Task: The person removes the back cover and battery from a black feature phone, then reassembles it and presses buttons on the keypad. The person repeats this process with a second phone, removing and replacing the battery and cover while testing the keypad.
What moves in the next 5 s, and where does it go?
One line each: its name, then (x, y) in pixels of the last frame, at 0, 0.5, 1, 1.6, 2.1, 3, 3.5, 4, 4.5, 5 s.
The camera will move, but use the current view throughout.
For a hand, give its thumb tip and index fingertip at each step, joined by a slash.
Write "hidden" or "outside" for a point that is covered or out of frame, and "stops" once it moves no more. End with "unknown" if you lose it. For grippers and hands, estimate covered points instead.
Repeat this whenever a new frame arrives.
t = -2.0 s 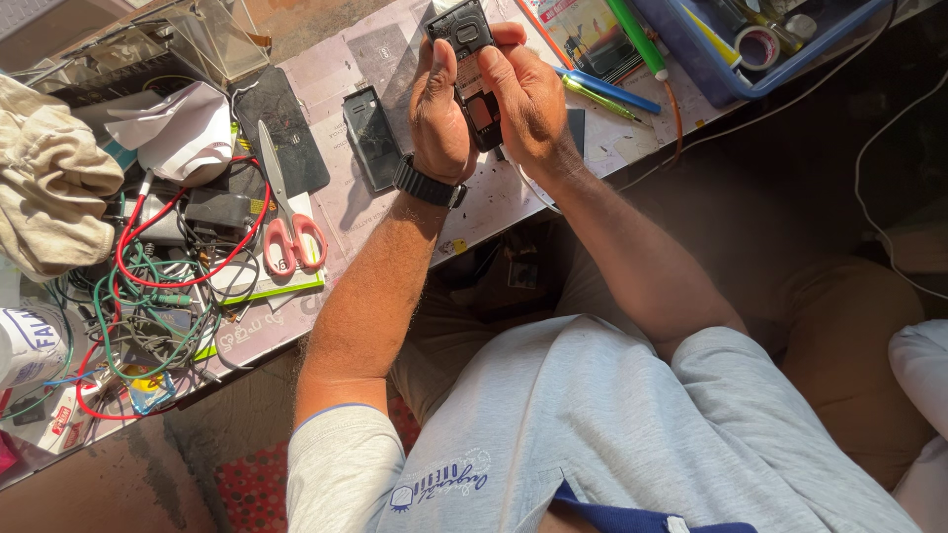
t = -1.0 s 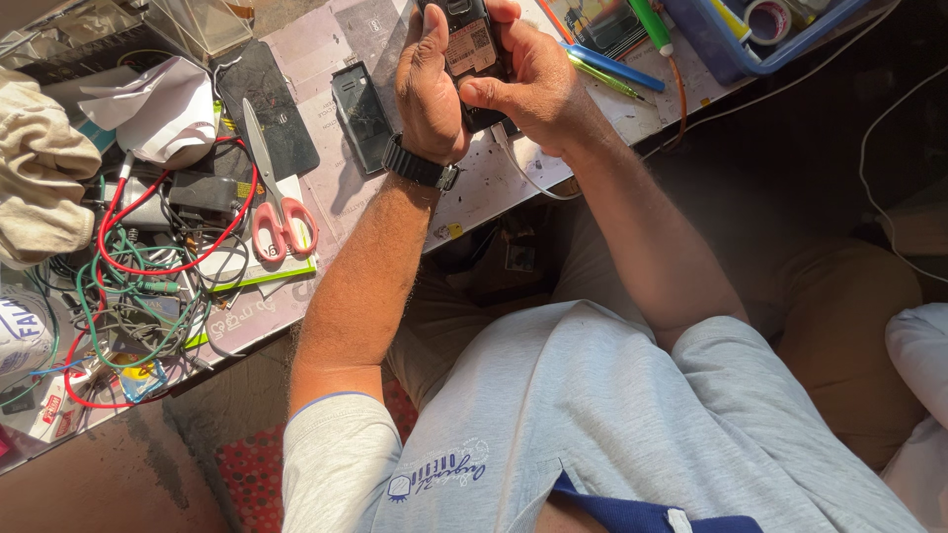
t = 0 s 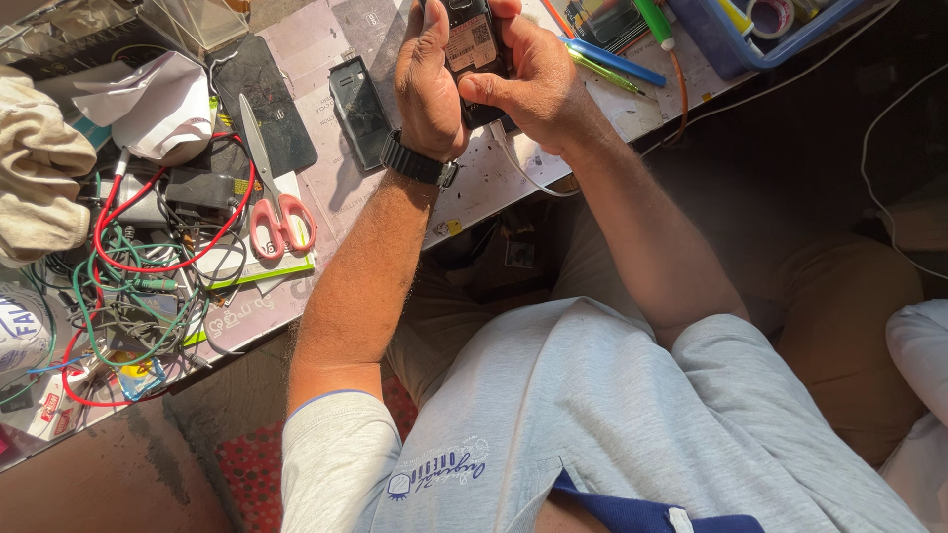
black feature phone: (474, 49) (472, 48) (468, 49) (470, 51) (466, 55) (467, 49) (469, 50) (466, 76) (474, 86) (474, 71)
black phone battery: (572, 102) (572, 102) (572, 102) (572, 102) (572, 102) (572, 102) (572, 102) (572, 102) (582, 123) (598, 116)
left hand: (429, 13)/(464, 2) (427, 15)/(467, 4) (422, 18)/(466, 10) (425, 17)/(485, 2) (421, 14)/(477, 1) (420, 13)/(467, 4) (421, 15)/(472, 10) (414, 22)/(475, 34) (460, 47)/(476, 66) (464, 43)/(473, 21)
right hand: (467, 91)/(461, 32) (465, 90)/(460, 27) (457, 81)/(459, 34) (454, 43)/(459, 43) (478, 29)/(460, 43) (465, 87)/(458, 33) (467, 91)/(461, 35) (582, 79)/(596, 64) (554, 149)/(576, 98) (591, 135)/(606, 144)

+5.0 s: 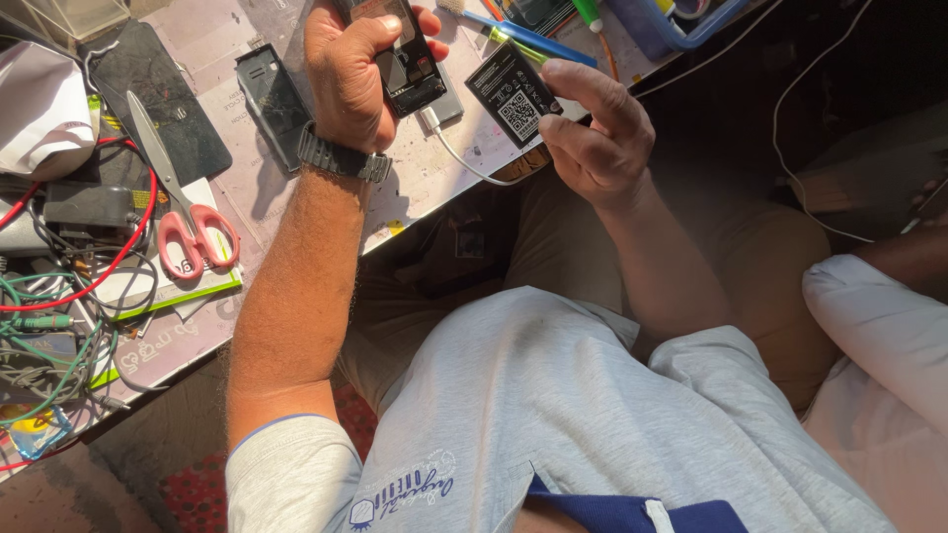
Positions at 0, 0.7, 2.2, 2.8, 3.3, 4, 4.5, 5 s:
black feature phone: (400, 52) (412, 66) (425, 78) (430, 79) (435, 85) (386, 62) (370, 45) (402, 52)
black phone battery: (512, 93) (449, 80) (393, 97) (411, 96) (424, 100) (373, 68) (343, 50) (356, 51)
white charging cable: (471, 167) (471, 167) (471, 167) (471, 167) (471, 167) (416, 105) (436, 92) (629, 59)
left hand: (385, 21)/outside (338, 5)/(428, 12) (406, 33)/(438, 31) (447, 60)/(451, 36) (426, 45)/(450, 49) (322, 24)/(364, 15) (294, 0)/outside outside/(401, 9)
right hand: (529, 114)/(544, 124) (517, 70)/(517, 47) (427, 69)/(432, 49) (432, 78)/(460, 66) (431, 67)/(462, 57) (411, 112)/(432, 99) (427, 106)/(437, 86) (425, 73)/(436, 19)

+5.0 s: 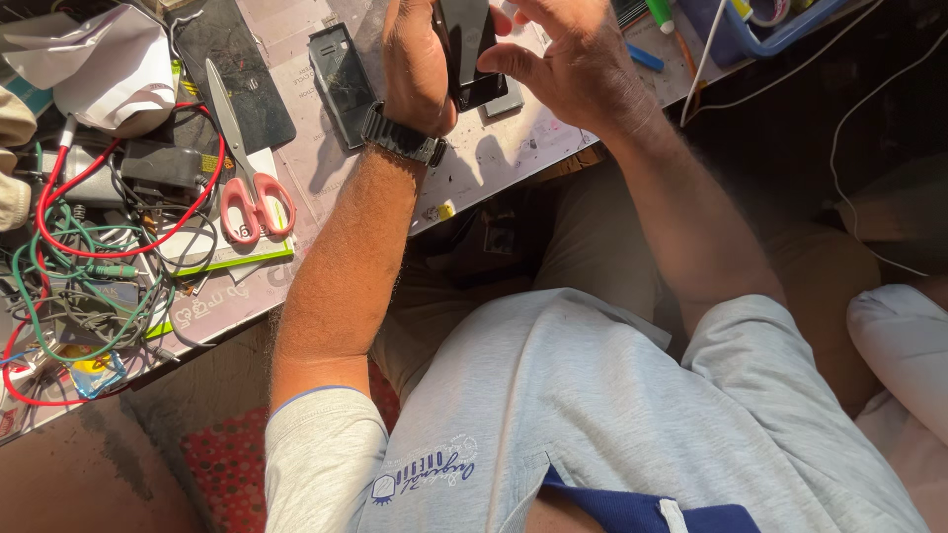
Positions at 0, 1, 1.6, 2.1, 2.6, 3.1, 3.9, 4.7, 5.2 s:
black feature phone: (470, 44) (493, 61) (488, 56) (491, 56) (490, 55) (488, 53) (493, 34) (476, 23) (479, 27)
black phone battery: (471, 38) (502, 46) (491, 53) (494, 54) (494, 51) (490, 55) (495, 44) (478, 17) (479, 21)
yellow-green pen-like tool: hidden hidden (570, 29) (571, 28) hidden hidden hidden (651, 39) (651, 39)
left hand: outside/(473, 2) outside/(510, 20) (469, 14)/(506, 18) (477, 24)/(514, 16) (466, 28)/(507, 8) outside/(514, 8) outside outside outside

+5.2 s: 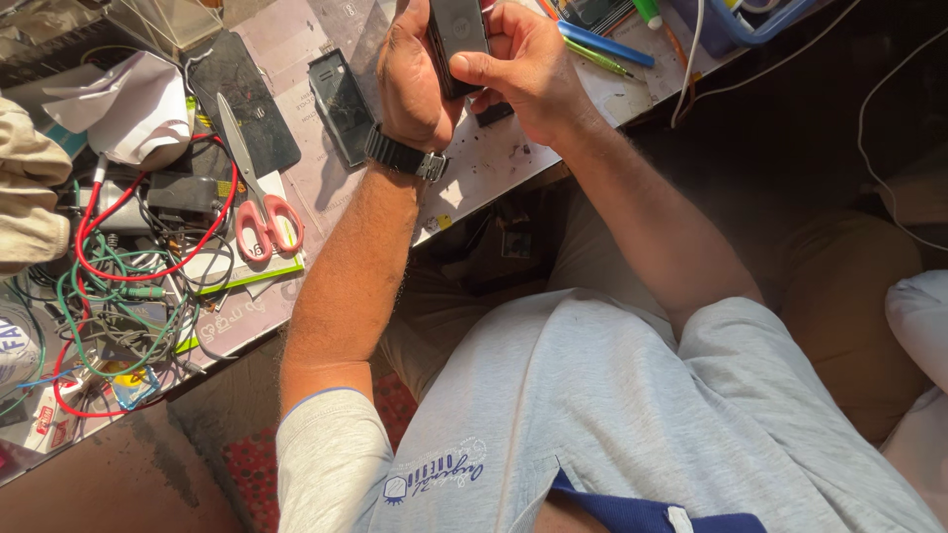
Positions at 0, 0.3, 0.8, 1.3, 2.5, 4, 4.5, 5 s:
black feature phone: (462, 38) (453, 36) (409, 1) (422, 15) (445, 19) (455, 15) stops
right hand: (459, 56)/(460, 28) (464, 59)/(471, 48) (399, 174)/outside (424, 90)/(435, 8) (470, 29)/(446, 28) (481, 25)/(469, 35) stops

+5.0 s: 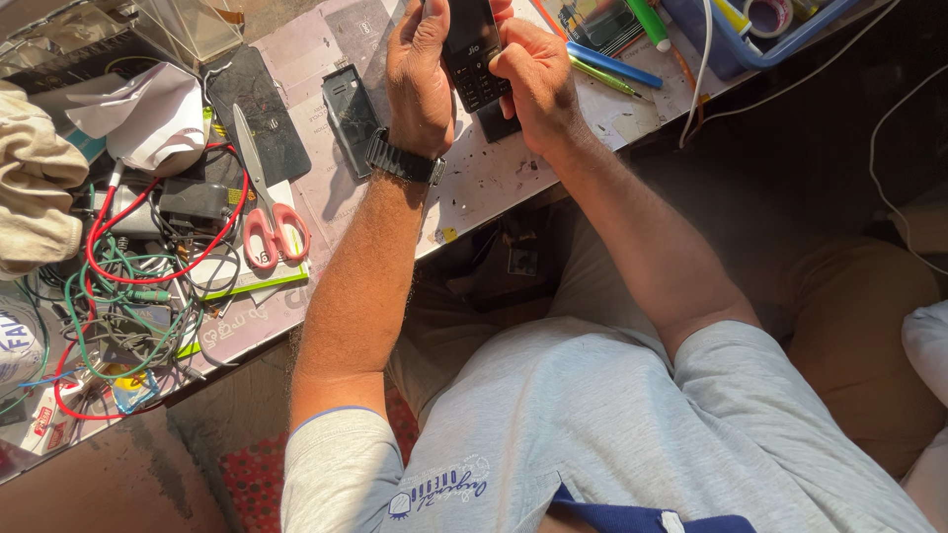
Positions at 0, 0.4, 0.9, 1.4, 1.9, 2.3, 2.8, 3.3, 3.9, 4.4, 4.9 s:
left hand: (433, 7)/(471, 3) (388, 3)/outside (400, 3)/outside outside outside (409, 3)/outside outside outside outside outside (425, 3)/outside
right hand: (499, 59)/(486, 65) (502, 60)/(482, 59) (503, 58)/(478, 55) (500, 58)/(478, 54) (502, 61)/(479, 56) (502, 60)/(480, 56) (501, 58)/(480, 55) (501, 59)/(479, 54) (493, 66)/(465, 54) (493, 64)/(469, 58) (495, 65)/(473, 59)

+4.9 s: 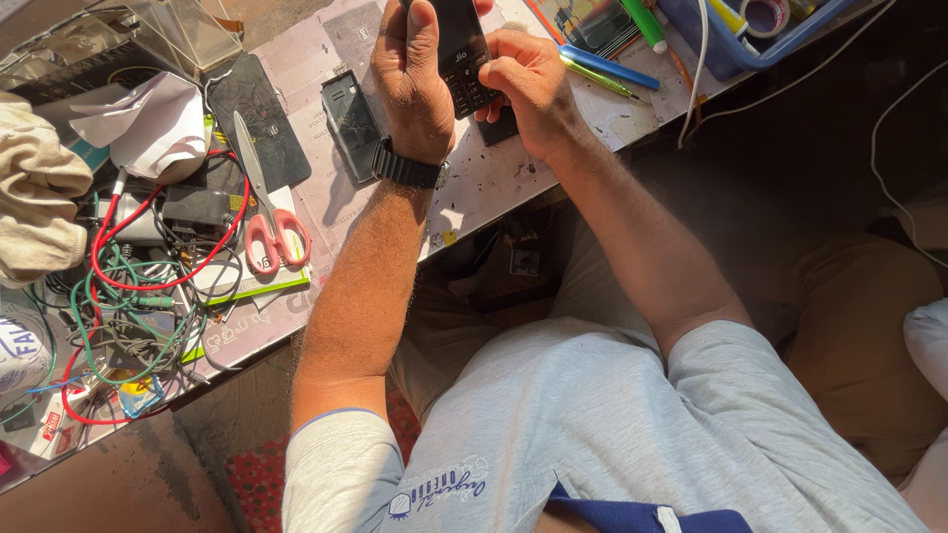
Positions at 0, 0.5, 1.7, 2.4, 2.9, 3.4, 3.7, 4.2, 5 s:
black feature phone: (461, 49) (417, 34) (447, 123) (449, 120) (453, 120) (397, 42) hidden hidden (398, 17)
left hand: (416, 14)/(452, 2) (397, 13)/outside (342, 25)/outside (357, 13)/outside (358, 8)/outside (373, 1)/outside (367, 3)/outside outside (369, 0)/outside
right hand: (488, 72)/(467, 66) (444, 106)/(451, 47) (336, 98)/outside (336, 86)/outside (340, 84)/outside (349, 78)/outside (345, 52)/outside (352, 44)/outside (386, 81)/outside

